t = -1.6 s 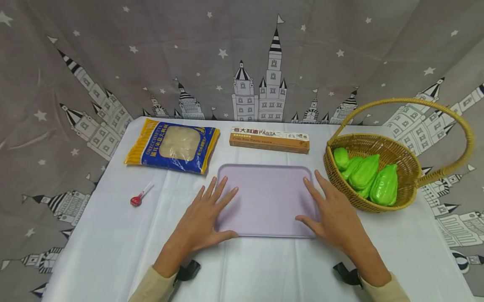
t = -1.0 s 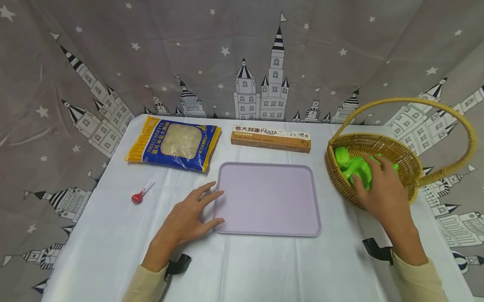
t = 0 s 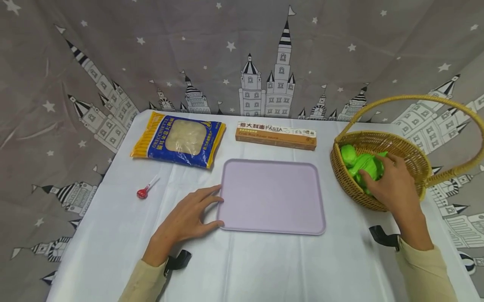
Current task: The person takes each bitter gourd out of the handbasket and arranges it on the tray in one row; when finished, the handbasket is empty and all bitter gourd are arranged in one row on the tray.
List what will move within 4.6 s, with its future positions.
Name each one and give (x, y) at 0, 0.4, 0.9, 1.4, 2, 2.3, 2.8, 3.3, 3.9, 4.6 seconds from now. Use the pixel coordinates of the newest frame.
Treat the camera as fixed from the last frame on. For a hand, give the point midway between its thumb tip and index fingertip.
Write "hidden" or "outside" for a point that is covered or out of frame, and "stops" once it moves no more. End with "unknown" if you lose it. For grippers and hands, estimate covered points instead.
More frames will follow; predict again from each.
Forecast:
green bitter gourd: (369, 168) (370, 167) (372, 166) (366, 162) (318, 165) (294, 171) (269, 175) (251, 176) (236, 176) (232, 175)
right hand: (359, 164) (358, 165) (357, 166) (351, 167) (305, 171) (282, 175) (258, 180) (238, 180) (221, 178) (217, 175)

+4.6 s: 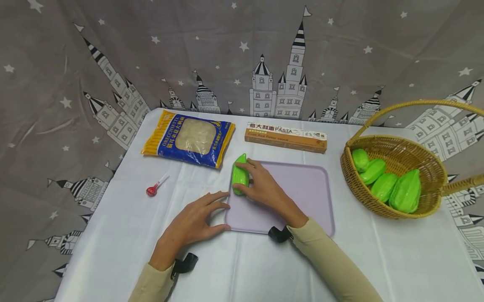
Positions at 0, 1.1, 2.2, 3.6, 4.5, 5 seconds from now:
green bitter gourd: (405, 191) (405, 191) (405, 191) (406, 189) (409, 182) (388, 174)
right hand: (226, 175) (266, 169) (353, 174) (402, 180) (405, 172) (384, 164)

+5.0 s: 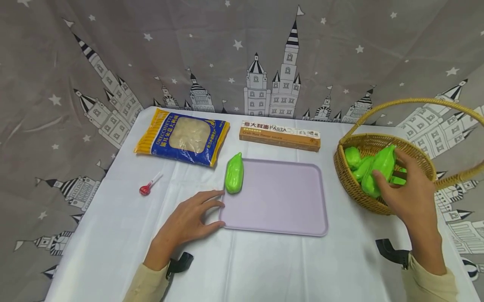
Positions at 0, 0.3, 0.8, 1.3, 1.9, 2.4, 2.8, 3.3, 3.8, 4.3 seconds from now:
green bitter gourd: (380, 170) (353, 169) (319, 173) (296, 175) (275, 177) (257, 176) (252, 175) stops
right hand: (376, 161) (347, 161) (309, 165) (285, 170) (263, 172) (245, 170) (241, 168) (239, 168) (242, 166) (261, 163)

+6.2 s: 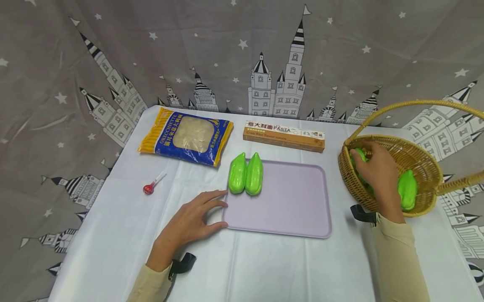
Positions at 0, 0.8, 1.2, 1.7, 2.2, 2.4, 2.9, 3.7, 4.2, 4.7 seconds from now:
green bitter gourd: (358, 157) (358, 160) (360, 160) (369, 160) (360, 163) (351, 162) (323, 163) (287, 173) (276, 175) (271, 176)
right hand: (347, 146) (350, 154) (354, 154) (362, 154) (355, 156) (345, 157) (315, 159) (276, 169) (265, 172) (260, 172)

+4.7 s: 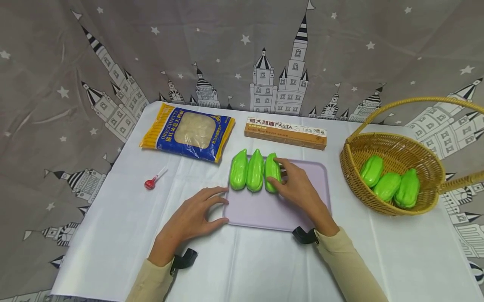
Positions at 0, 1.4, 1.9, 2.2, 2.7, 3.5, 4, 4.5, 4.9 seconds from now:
green bitter gourd: (371, 170) (371, 170) (371, 170) (371, 170) (371, 170) (373, 166) (368, 162) (366, 162) (373, 159)
right hand: (262, 169) (294, 161) (322, 158) (336, 157) (356, 156) (360, 159) (355, 160) (353, 161) (358, 156)

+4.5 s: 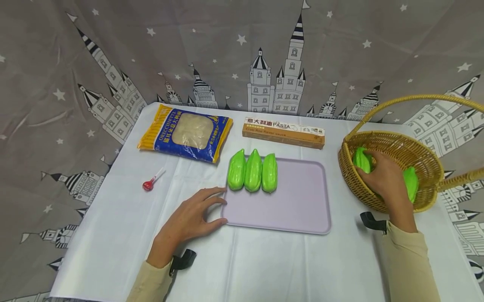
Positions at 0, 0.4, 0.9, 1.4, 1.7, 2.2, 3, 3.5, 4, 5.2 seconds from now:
green bitter gourd: (362, 161) (368, 158) (370, 157) (340, 158) (324, 163) (308, 168) (289, 173) (286, 174) stops
right hand: (351, 160) (356, 155) (358, 153) (327, 159) (311, 163) (295, 167) (275, 172) (272, 171) (275, 168) (349, 163)

